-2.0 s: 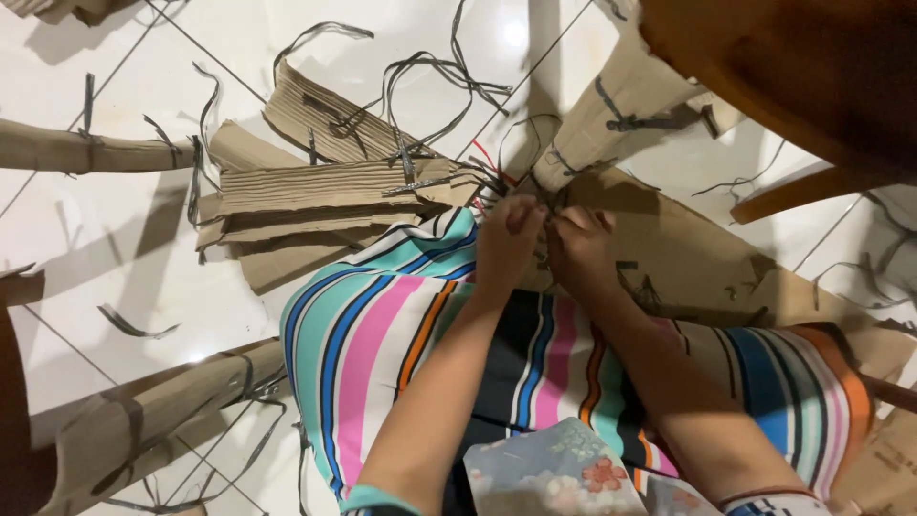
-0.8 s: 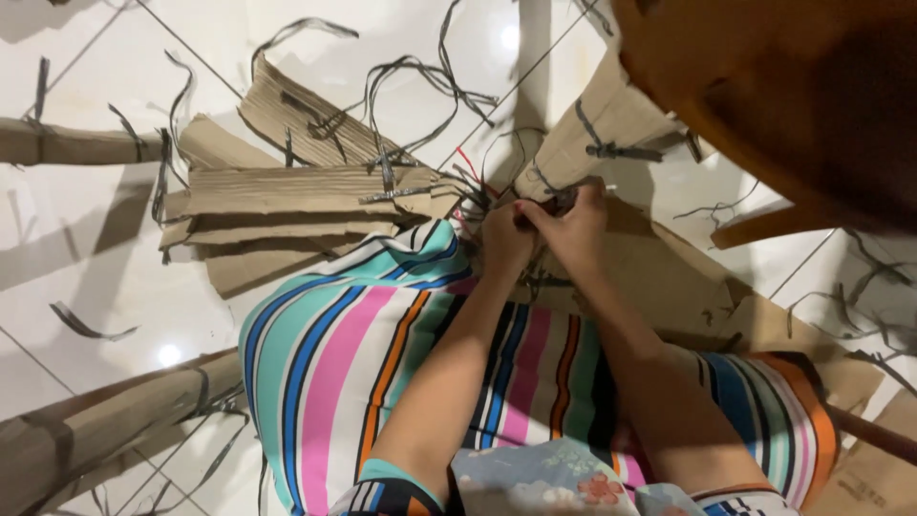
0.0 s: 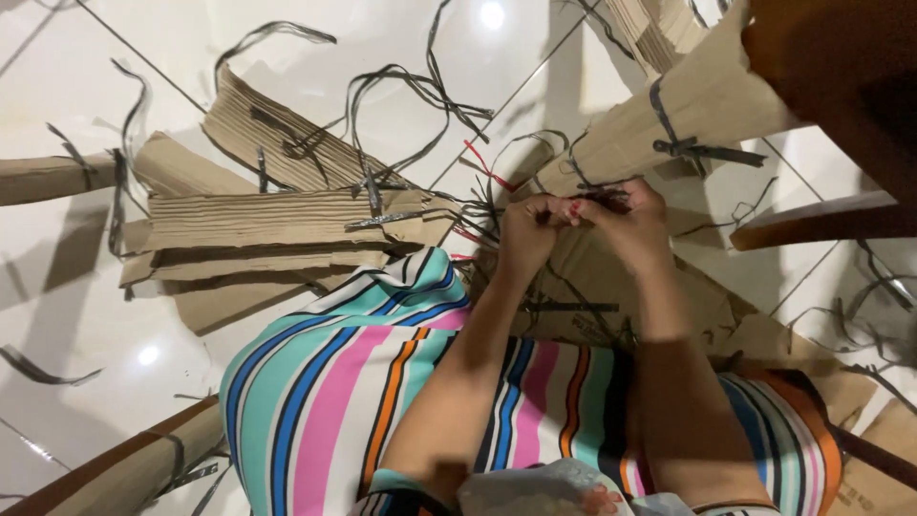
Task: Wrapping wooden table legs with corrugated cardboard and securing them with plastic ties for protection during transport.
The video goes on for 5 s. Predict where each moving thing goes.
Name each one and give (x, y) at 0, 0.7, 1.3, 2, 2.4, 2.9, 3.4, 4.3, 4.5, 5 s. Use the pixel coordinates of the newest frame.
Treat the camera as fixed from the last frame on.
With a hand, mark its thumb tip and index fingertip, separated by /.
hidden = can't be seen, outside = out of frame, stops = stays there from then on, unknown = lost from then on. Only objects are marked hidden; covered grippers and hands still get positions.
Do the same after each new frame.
black plastic tie: (576, 205) (569, 204) (568, 201) (561, 198) (559, 194) (552, 186) (557, 188) (559, 194) (552, 193) (563, 182)
left hand: (569, 206)/(574, 214) (569, 201)/(559, 194) (567, 207)/(562, 201) (556, 216)/(559, 209) (558, 202)/(562, 194) (544, 184)/(549, 177) (549, 181)/(556, 177) (550, 183)/(554, 186) (538, 175)/(538, 181) (534, 181)/(542, 167)
right hand: (578, 206)/(594, 190) (580, 209)/(580, 207) (579, 207)/(581, 200) (569, 194)/(571, 193) (565, 203)/(560, 185) (557, 192)/(555, 189) (548, 192)/(561, 193) (556, 213)/(564, 206) (559, 217)/(557, 214) (601, 195)/(589, 197)

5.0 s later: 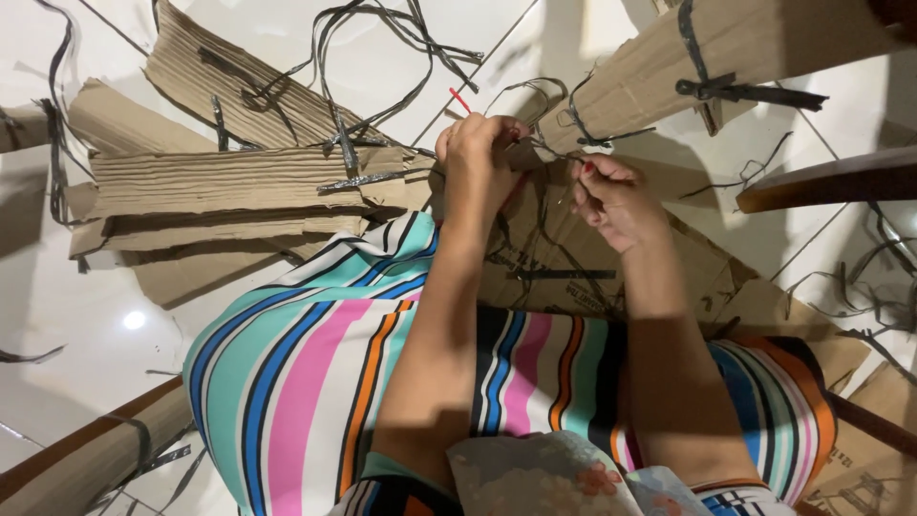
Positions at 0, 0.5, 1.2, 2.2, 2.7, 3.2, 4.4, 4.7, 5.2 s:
black plastic tie: (545, 149) (551, 157) (555, 159) (556, 154) (551, 152) (550, 152) (563, 155) (560, 155) (555, 173)
left hand: (513, 148)/(522, 132) (534, 162)/(540, 153) (545, 141)/(539, 145) (551, 146)/(539, 147) (544, 159)/(538, 154) (537, 156)/(539, 154) (541, 138)/(535, 175) (539, 154)/(542, 163) (559, 164)/(553, 150)
right hand: (585, 164)/(572, 166) (578, 174)/(569, 182) (578, 179)/(566, 186) (578, 180)/(567, 184) (577, 181)/(564, 185) (577, 178)/(565, 184) (592, 160)/(583, 165) (590, 162)/(578, 170) (562, 181)/(557, 187)

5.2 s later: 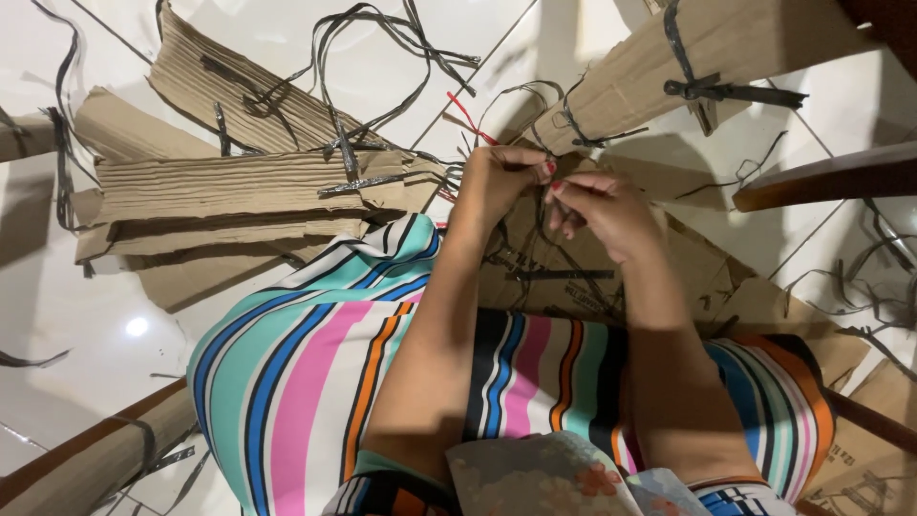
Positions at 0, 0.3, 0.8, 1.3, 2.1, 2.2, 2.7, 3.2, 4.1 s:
left hand: (554, 166)/(549, 152) (559, 171)/(546, 157) (553, 173)/(543, 157) (539, 180)/(547, 162) (539, 166)/(540, 163) stops
right hand: (558, 183)/(553, 189) (544, 192)/(540, 201) (557, 164)/(556, 166) (545, 172)/(553, 169) (545, 175)/(556, 172) (547, 173)/(558, 172) (548, 172)/(559, 162) (554, 162)/(558, 167) (556, 167)/(576, 157)

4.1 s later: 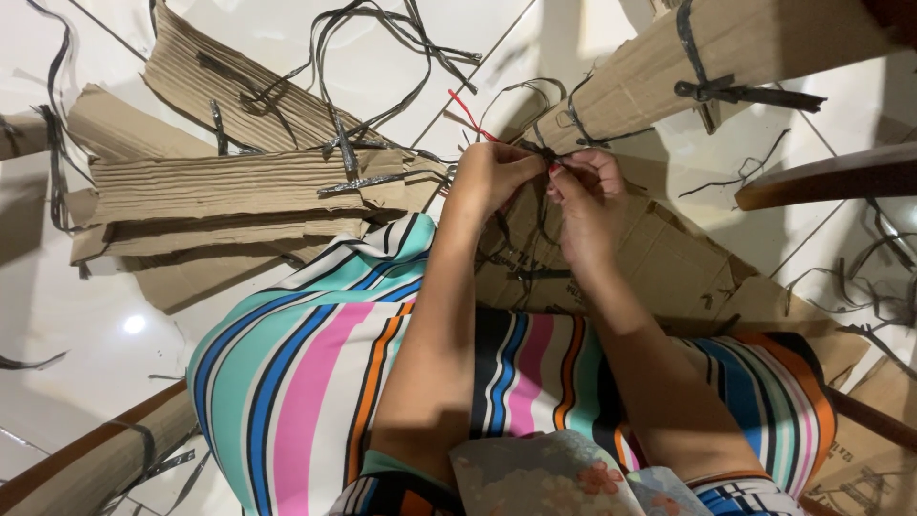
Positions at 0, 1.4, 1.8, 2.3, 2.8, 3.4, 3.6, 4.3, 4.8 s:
corrugated cardboard strip: (255, 185) (255, 185) (255, 185) (255, 185) (176, 189) (219, 180) (252, 165) (215, 151) (329, 146)
black plastic tie: (550, 158) (550, 159) (548, 161) (535, 146) stops
black plastic tie: (360, 183) (360, 183) (360, 183) (360, 183) (360, 183) (401, 169) (450, 196) hidden hidden
left hand: (543, 169)/(536, 163) (523, 161)/(530, 152) (532, 176)/(526, 163) (503, 307)/(488, 301) (497, 286)/(501, 299) (491, 278)/(506, 289) (499, 289)/(513, 294) (517, 303)/(510, 299) (528, 290)/(520, 293)
right hand: (556, 166)/(576, 156) (577, 157)/(597, 156) (554, 191)/(573, 178) (491, 217)/(494, 208) (386, 197)/(339, 151) (431, 189)/(423, 179) (468, 202)/(461, 189) (395, 199)/(418, 152) (492, 200)/(490, 178)

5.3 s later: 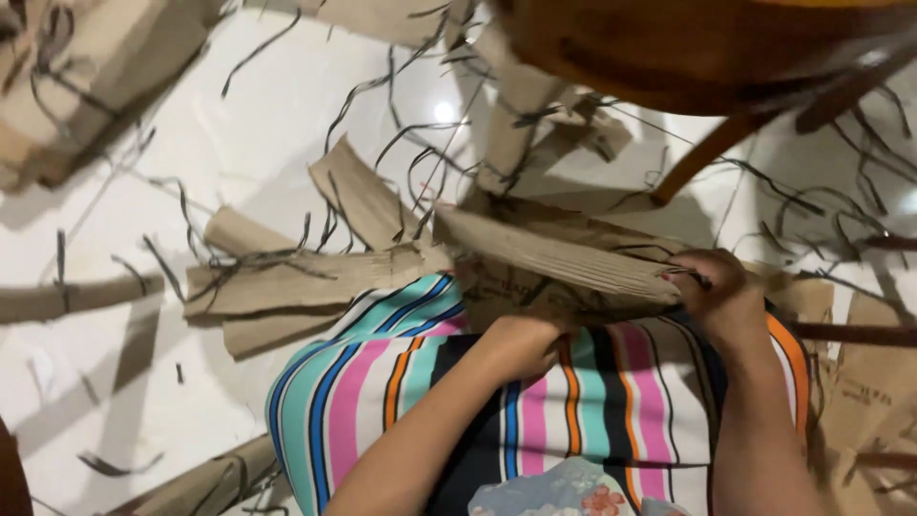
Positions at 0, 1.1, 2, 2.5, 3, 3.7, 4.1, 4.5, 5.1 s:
round wooden table: (702, 50) (702, 50) (485, 35) (517, 36) (503, 39) (618, 65) (623, 68) (628, 24) (654, 18)
corrugated cardboard strip: (559, 258) (586, 268) stops
left hand: (555, 349)/(556, 336) (643, 320)/(658, 280) (639, 332)/(658, 314) (568, 335)/(544, 306) (556, 304)/(520, 292) (483, 216)/(451, 180) (473, 205)/(433, 176) (477, 183)/(430, 153) (460, 175)/(418, 138)
right hand: (672, 277)/(676, 262) (669, 233)/(695, 214) (652, 216)/(682, 192) (654, 205)/(681, 208) (667, 205)/(698, 195) (667, 216)/(692, 203) (651, 200)/(681, 172) (668, 174)/(712, 150) (644, 201)/(683, 184)

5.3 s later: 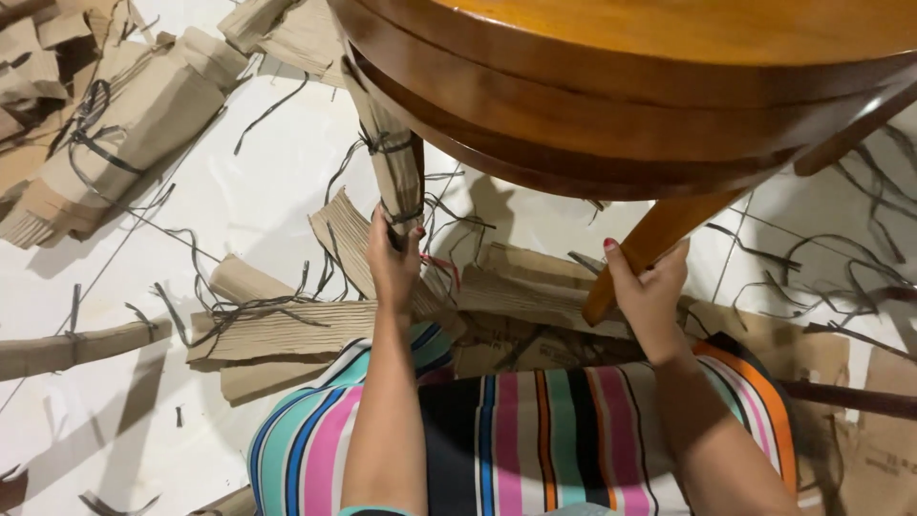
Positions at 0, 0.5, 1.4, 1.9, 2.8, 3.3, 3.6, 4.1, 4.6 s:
round wooden table: (616, 72) (578, 105) (558, 165) (587, 141) (524, 175) stops
corrugated cardboard strip: (537, 301) (537, 301) (537, 301) (565, 351) (586, 360) (626, 349) (597, 317) (579, 307) (583, 304)
black plastic tie: hidden hidden hidden hidden hidden (714, 297) (671, 274) (596, 285) (575, 272)
left hand: (431, 226)/(390, 198) (403, 243)/(363, 218) (449, 260)/(403, 244) (516, 361)/(527, 329) (515, 367)/(512, 348) (532, 378)/(540, 355) (547, 358)/(548, 340) (555, 326)/(532, 309) (567, 317)/(524, 287)
right hand: (612, 246)/(650, 231) (565, 276)/(605, 252) (566, 282)/(612, 255) (555, 278)/(610, 249) (560, 310)/(579, 257) (760, 352)/(717, 301) (592, 342)/(609, 295) (592, 299)/(603, 292) (597, 289)/(633, 274)

